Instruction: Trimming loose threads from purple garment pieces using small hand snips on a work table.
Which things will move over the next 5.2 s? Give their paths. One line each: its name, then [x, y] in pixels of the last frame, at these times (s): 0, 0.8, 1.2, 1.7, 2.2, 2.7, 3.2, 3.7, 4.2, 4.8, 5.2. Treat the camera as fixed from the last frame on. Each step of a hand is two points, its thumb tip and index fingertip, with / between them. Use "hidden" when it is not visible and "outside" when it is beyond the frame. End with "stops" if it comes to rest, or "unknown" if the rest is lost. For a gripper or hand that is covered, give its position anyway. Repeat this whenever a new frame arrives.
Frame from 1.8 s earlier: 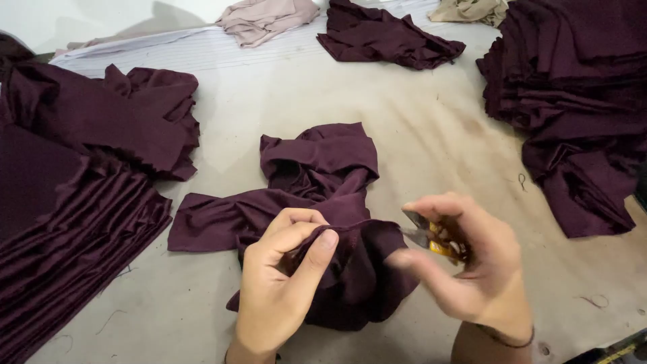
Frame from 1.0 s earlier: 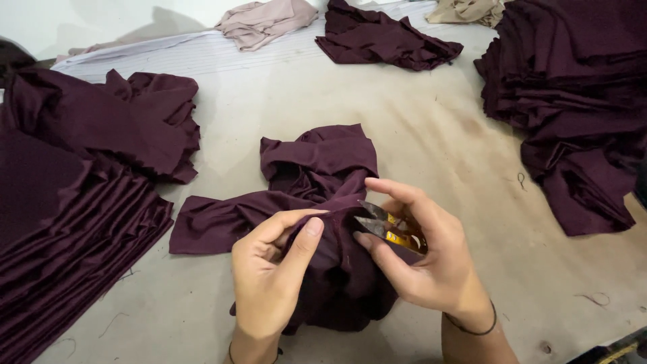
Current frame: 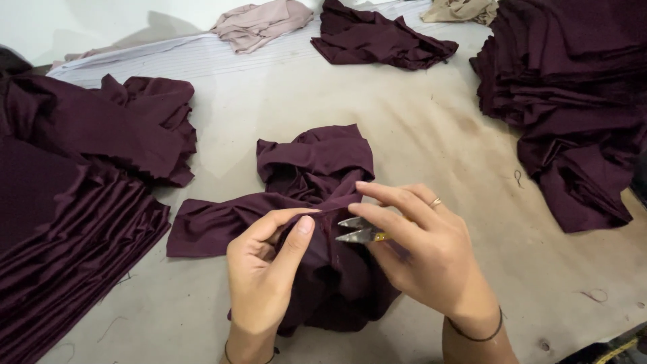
dark purple satin garment: [315, 205] [312, 221] [322, 218] [316, 207] [313, 223] [305, 211] [308, 217] [310, 216] [310, 212] [314, 247] [312, 242]
yellow-handled thread snips: [369, 233] [395, 247] [400, 214] [400, 209] [387, 228] [386, 252] [388, 258] [384, 255] [390, 249] [381, 230] [388, 201]
left hand: [310, 220]/[319, 211] [328, 252]/[321, 208] [324, 235]/[336, 216] [344, 249]/[344, 251] [357, 266]/[356, 273] [339, 240]/[342, 247] [343, 247]/[346, 255] [343, 250]/[345, 255] [333, 243]/[338, 246] [273, 221]/[280, 225] [260, 208]/[266, 214]
right hand: [370, 223]/[354, 208] [354, 247]/[354, 253] [372, 218]/[372, 228] [375, 212]/[371, 219] [358, 232]/[359, 245] [369, 266]/[354, 259] [367, 270]/[356, 269] [366, 272]/[351, 264] [385, 287]/[357, 261] [356, 249]/[370, 255] [369, 205]/[367, 216]

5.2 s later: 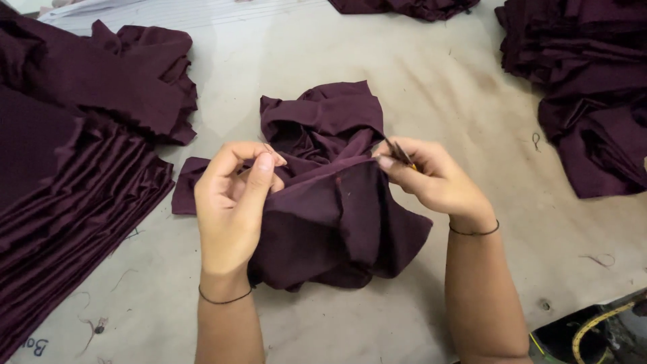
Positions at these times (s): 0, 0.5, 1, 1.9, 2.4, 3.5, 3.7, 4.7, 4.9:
dark purple satin garment: [321, 197] [325, 192] [332, 190] [309, 199] [309, 191] [308, 178] [315, 178] [307, 185] [296, 184]
yellow-handled thread snips: [402, 157] [412, 160] [415, 171] [479, 163] [483, 144] [434, 165] [452, 160] [372, 182] [357, 191]
right hand: [381, 162]/[378, 173] [388, 163]/[382, 180] [391, 176]/[386, 188] [450, 180]/[455, 174] [445, 152]/[453, 150] [403, 183]/[410, 170] [417, 174]/[433, 169] [362, 197]/[369, 189] [348, 206]/[352, 196]

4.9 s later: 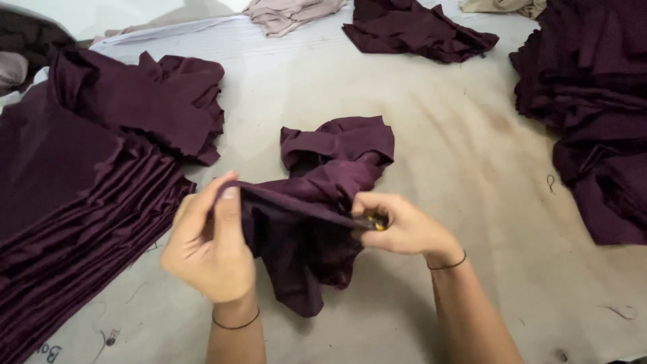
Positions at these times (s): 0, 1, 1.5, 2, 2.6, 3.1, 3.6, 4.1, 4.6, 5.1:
dark purple satin garment: [315, 212] [361, 237] [364, 234] [355, 242] [323, 229] [322, 224] [319, 223] [329, 221] [335, 234] [349, 238]
yellow-handled thread snips: [372, 222] [558, 192] [525, 192] [402, 216] [472, 201] [477, 190] [481, 184] [467, 166] [474, 173] [441, 229]
left hand: [229, 186]/[229, 175] [188, 201]/[192, 195] [219, 184]/[210, 164] [322, 209]/[318, 225] [177, 206]/[176, 234] [178, 218]/[177, 234] [192, 218]/[194, 231] [242, 201]/[230, 229] [258, 210]/[251, 237] [309, 225]/[295, 250]
right hand: [363, 236]/[367, 227] [525, 198]/[506, 193] [494, 180]/[476, 190] [378, 243]/[360, 200] [443, 217]/[442, 210] [436, 195]/[443, 190] [442, 184]/[448, 178] [434, 166]/[435, 163] [443, 165]/[433, 150] [399, 230]/[398, 242]

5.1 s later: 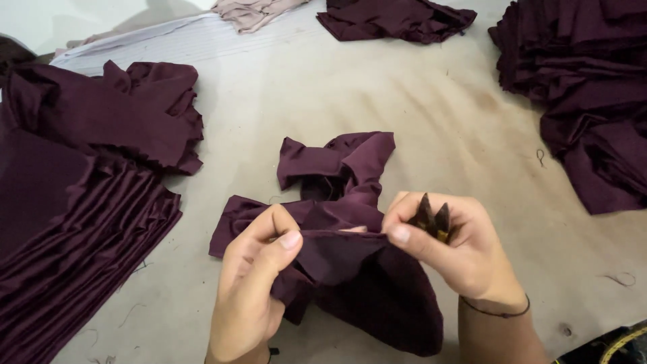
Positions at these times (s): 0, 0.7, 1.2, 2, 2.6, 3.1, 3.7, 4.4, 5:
dark purple satin garment: [339, 243] [346, 236] [349, 238] [336, 233] [351, 231] [344, 218] [340, 223] [334, 231] [332, 224]
yellow-handled thread snips: [433, 222] [438, 209] [442, 236] [425, 237] [419, 219] [416, 200] [423, 277] [406, 310] [400, 290]
left hand: [294, 233]/[282, 261] [296, 231]/[283, 261] [325, 246]/[300, 244] [341, 249]/[339, 222] [347, 247]/[361, 228] [345, 258]/[357, 257] [365, 282]/[375, 270] [366, 279]/[359, 295] [360, 273]/[359, 275]
right hand: [390, 229]/[390, 241] [406, 209]/[393, 228] [398, 240]/[396, 250] [383, 252]/[387, 255] [380, 231]/[378, 240] [403, 207]/[370, 170] [412, 284]/[400, 253] [409, 269]/[381, 281] [395, 259]/[377, 269]

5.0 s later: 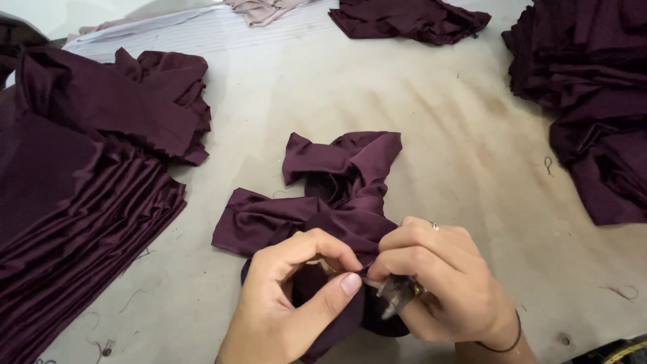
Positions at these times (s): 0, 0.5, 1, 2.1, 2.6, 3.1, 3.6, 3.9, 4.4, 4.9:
yellow-handled thread snips: [398, 293] [390, 301] [390, 301] [395, 265] [434, 233] [434, 260] [405, 280] [435, 264] [437, 290] [425, 279]
left hand: [359, 274]/[358, 276] [351, 269]/[355, 281] [346, 266]/[347, 278] [329, 235]/[333, 245] [355, 257]/[355, 270] [356, 265]/[349, 280] [354, 249]/[352, 269] [357, 255]/[356, 269] [366, 256]/[365, 269] [350, 243]/[352, 257]
right hand: [394, 262]/[377, 271] [386, 264]/[369, 274] [399, 262]/[368, 275] [349, 275]/[361, 243] [389, 239]/[388, 233] [373, 279]/[366, 256] [372, 263]/[371, 266] [380, 278]/[382, 263] [382, 260]/[378, 266] [394, 268]/[370, 247]

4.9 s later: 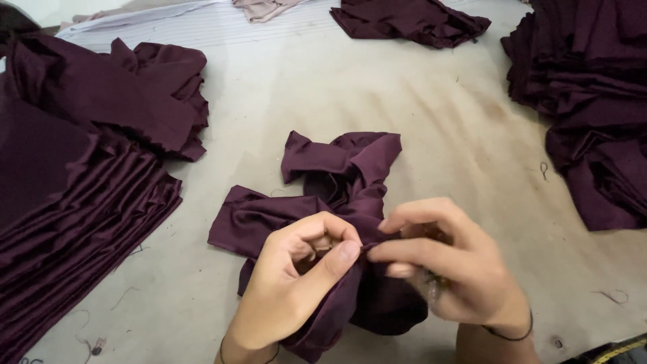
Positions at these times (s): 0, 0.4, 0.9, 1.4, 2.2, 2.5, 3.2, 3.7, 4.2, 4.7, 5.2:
dark purple satin garment: [346, 217] [341, 218] [335, 215] [336, 213] [332, 221] stops
yellow-handled thread snips: [433, 281] [435, 245] [408, 230] [410, 247] [403, 279] [402, 278] [404, 280] stops
left hand: [358, 243]/[359, 257] [358, 246]/[355, 261] [361, 260]/[360, 267] [360, 260]/[357, 268] [374, 271]/[372, 287] [375, 274]/[372, 288] [375, 274]/[373, 287] [375, 274]/[373, 287] [380, 274]/[379, 286] stops
right hand: [402, 269]/[377, 248] [424, 276]/[409, 196] [376, 247]/[382, 259] [398, 262]/[385, 215] [396, 288]/[393, 260] [394, 285]/[395, 259] [395, 288]/[397, 263] [396, 289]/[397, 263] [394, 292]/[399, 265] [395, 289]/[401, 268] [392, 294]/[401, 268]

